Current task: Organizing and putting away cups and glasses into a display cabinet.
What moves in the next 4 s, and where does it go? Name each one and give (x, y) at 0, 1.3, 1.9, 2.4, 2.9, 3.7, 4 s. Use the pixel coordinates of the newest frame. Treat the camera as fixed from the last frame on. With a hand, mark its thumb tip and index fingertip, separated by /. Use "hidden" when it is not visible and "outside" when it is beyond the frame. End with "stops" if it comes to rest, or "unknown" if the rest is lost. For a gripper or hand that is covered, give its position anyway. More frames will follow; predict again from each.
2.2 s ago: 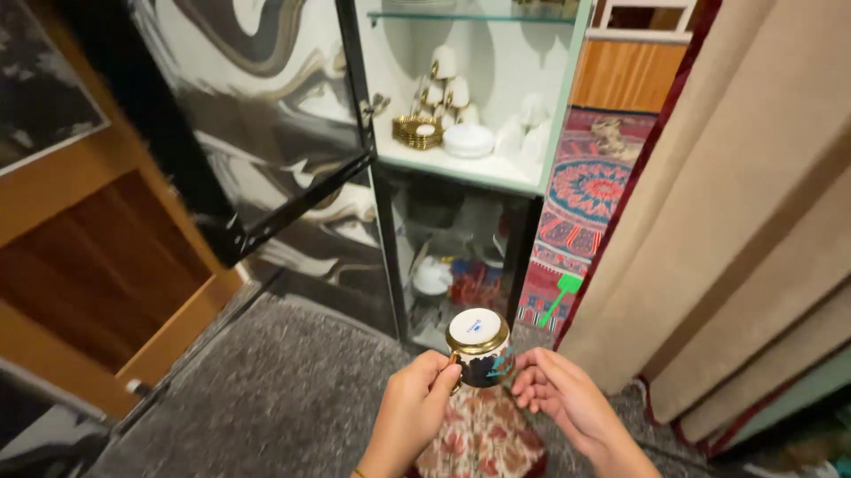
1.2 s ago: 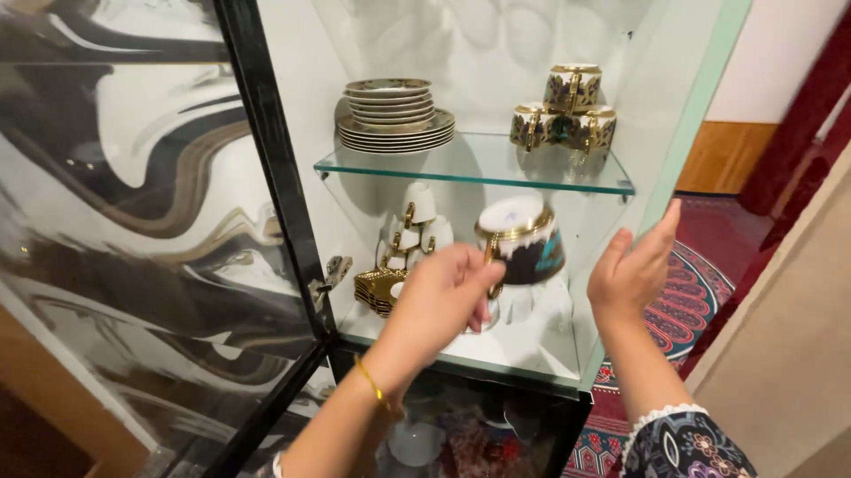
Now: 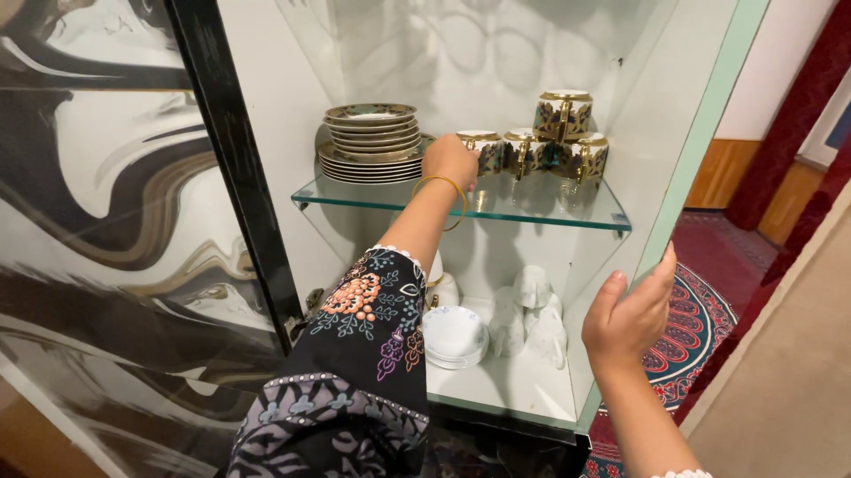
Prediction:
left hand: (481, 151)/(470, 174) (483, 153)/(461, 147) (630, 430)/(628, 414) outside outside unknown
right hand: (618, 274)/(675, 244) (620, 279)/(675, 249) (623, 282)/(683, 254) (465, 457)/(483, 422) outside unknown

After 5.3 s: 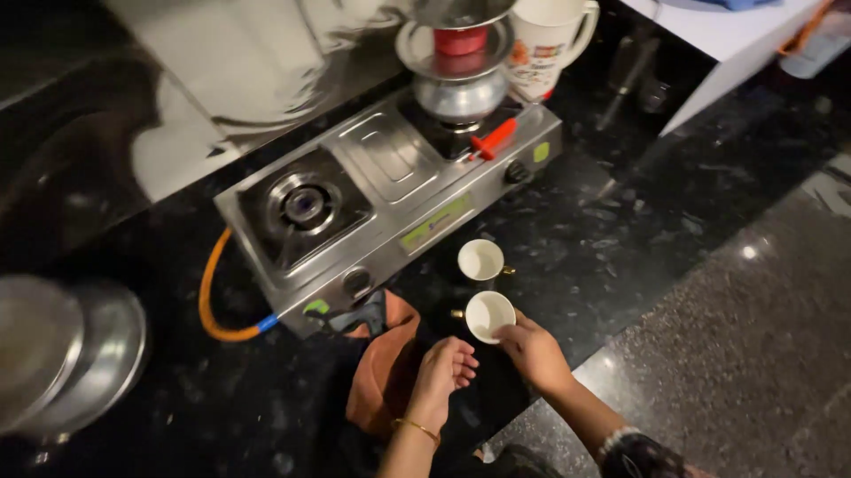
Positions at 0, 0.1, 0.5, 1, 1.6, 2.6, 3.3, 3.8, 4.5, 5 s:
gold-trimmed patterned teacup: (489, 317) (515, 333) (730, 463) outside outside hidden hidden hidden hidden hidden
left hand: (455, 340)/(469, 353) (456, 334)/(479, 360) (632, 405)/(630, 427) outside outside unknown
right hand: (507, 345)/(497, 334) (524, 355)/(520, 345) outside/(716, 473) outside outside unknown

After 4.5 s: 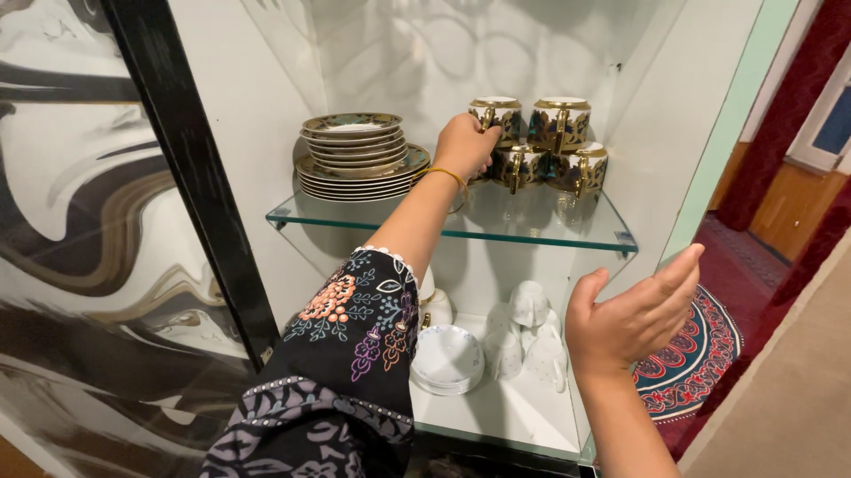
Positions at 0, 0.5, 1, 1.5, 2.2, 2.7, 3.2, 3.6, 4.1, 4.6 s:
left hand: (500, 128)/(483, 141) (493, 125)/(481, 142) (490, 122)/(481, 137) (456, 114)/(456, 127) outside outside unknown
right hand: (606, 272)/(698, 256) (606, 272)/(697, 256) (605, 273)/(695, 258) (604, 273)/(696, 258) (609, 310)/(681, 263) outside unknown

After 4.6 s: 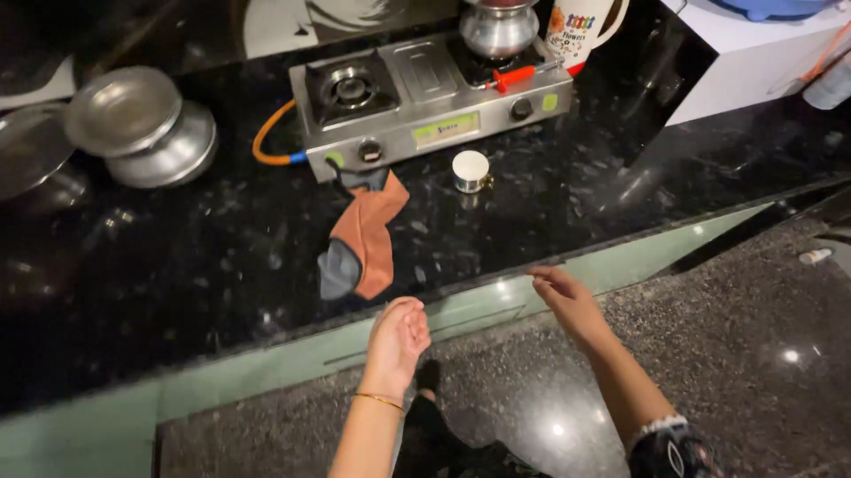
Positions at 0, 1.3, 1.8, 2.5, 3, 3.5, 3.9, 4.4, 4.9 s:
gold-trimmed patterned teacup: (471, 171) (499, 180) (683, 325) outside outside hidden hidden hidden hidden
left hand: (410, 304)/(413, 308) (459, 210)/(462, 214) (619, 359)/(629, 374) outside outside unknown
right hand: (538, 283)/(528, 274) (498, 213)/(502, 205) (649, 355)/(660, 347) outside outside unknown

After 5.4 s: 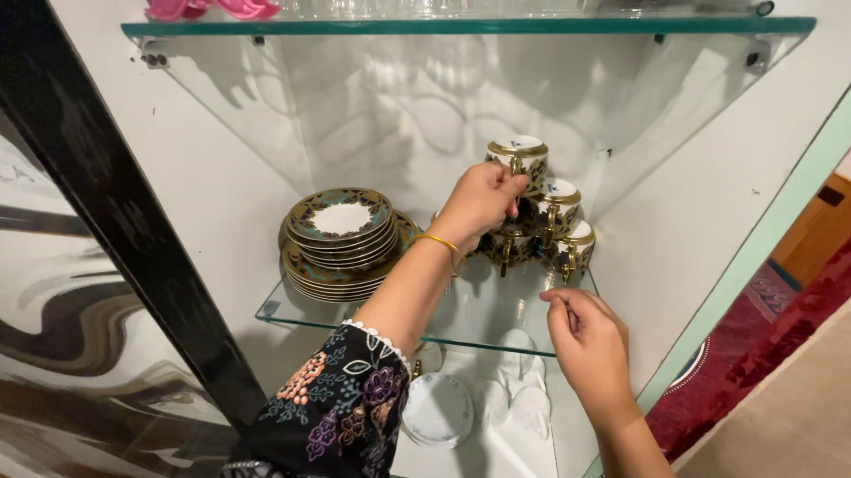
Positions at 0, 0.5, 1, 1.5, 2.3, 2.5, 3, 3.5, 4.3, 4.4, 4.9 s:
left hand: (526, 179)/(520, 195) (542, 180)/(537, 195) (543, 181)/(542, 193) (543, 181)/(526, 187) (520, 180)/(504, 183) (517, 185)/(501, 188) (493, 144)/(488, 42) (480, 113)/(479, 14) (480, 124)/(472, 24) (479, 125)/(472, 26) (475, 105)/(476, 29)
right hand: (556, 302)/(549, 295) (557, 303)/(552, 297) (559, 301)/(552, 295) (556, 303)/(551, 296) (557, 304)/(552, 296) (560, 304)/(554, 296) (560, 299)/(549, 295) (556, 300)/(544, 294) (598, 202)/(573, 188) (666, 73)/(650, 41) outside

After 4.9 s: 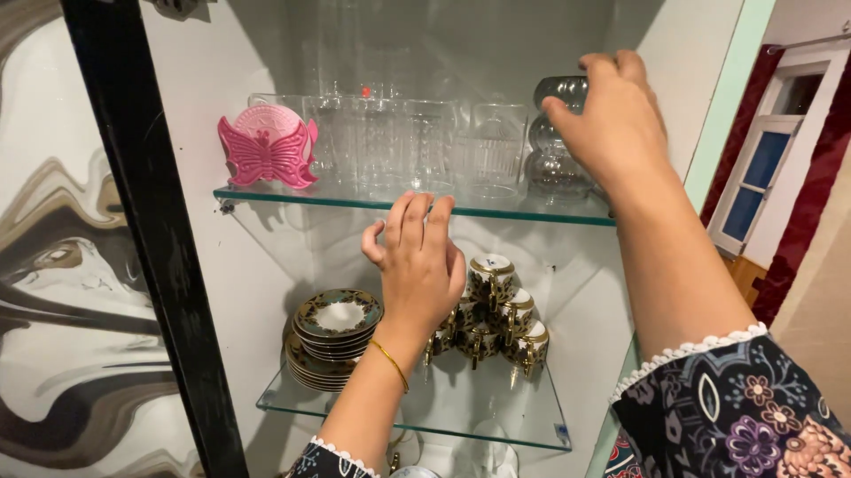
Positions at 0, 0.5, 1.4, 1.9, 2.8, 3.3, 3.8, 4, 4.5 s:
smoky gray bubble glass: (564, 134) (566, 133) (519, 205) (407, 255) (357, 339) outside outside hidden hidden
clear drinking glass: hidden hidden hidden (538, 150) (534, 226) outside outside outside hidden
left hand: (447, 243)/(447, 201) (447, 247)/(448, 201) (526, 276)/(440, 165) (412, 288)/(374, 226) (315, 397)/(367, 316) outside unknown
right hand: (552, 106)/(589, 59) (557, 116)/(591, 72) (553, 177)/(563, 118) (493, 107)/(555, 70) (554, 223)/(546, 208) outside/(450, 466) outside outside unknown

